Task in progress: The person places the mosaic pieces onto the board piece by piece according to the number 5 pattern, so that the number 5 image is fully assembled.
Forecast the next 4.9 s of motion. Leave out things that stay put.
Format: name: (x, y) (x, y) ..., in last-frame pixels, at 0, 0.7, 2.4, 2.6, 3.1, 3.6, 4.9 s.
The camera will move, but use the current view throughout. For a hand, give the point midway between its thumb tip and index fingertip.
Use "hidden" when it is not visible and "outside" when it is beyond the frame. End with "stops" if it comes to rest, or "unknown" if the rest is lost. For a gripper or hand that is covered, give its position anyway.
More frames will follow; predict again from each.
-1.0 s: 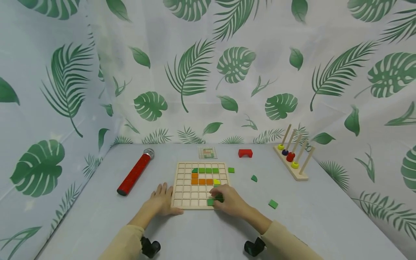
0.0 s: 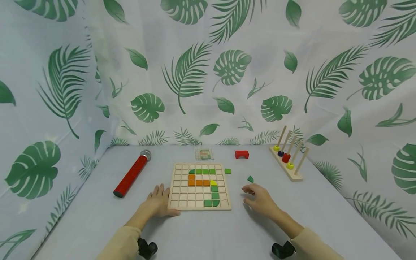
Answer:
green square mosaic tile: (270, 204) (270, 203) (231, 190) (223, 190) (206, 198) (200, 203) (200, 204)
right hand: (250, 194) (270, 199) (236, 188) (228, 189) (211, 196) (204, 201) (225, 180)

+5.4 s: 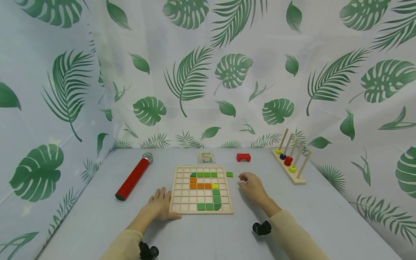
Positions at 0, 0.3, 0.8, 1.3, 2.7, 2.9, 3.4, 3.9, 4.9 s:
dark green quarter-circle mosaic tile: (253, 183) (253, 183) (250, 183) (251, 186) (247, 186) (242, 185) (226, 185) (211, 190) (193, 206)
right hand: (246, 180) (256, 179) (253, 180) (257, 182) (253, 183) (249, 182) (232, 181) (216, 187) (198, 203)

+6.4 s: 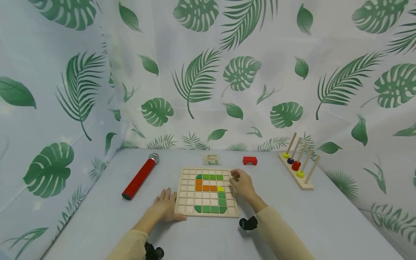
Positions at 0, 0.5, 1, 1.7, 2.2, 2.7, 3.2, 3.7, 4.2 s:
light green square mosaic tile: (236, 178) (236, 177) (236, 178) (228, 178) (212, 183) (199, 199) stops
right hand: (237, 175) (244, 176) (244, 176) (236, 176) (220, 181) (205, 196) (204, 198) (204, 197) (213, 188)

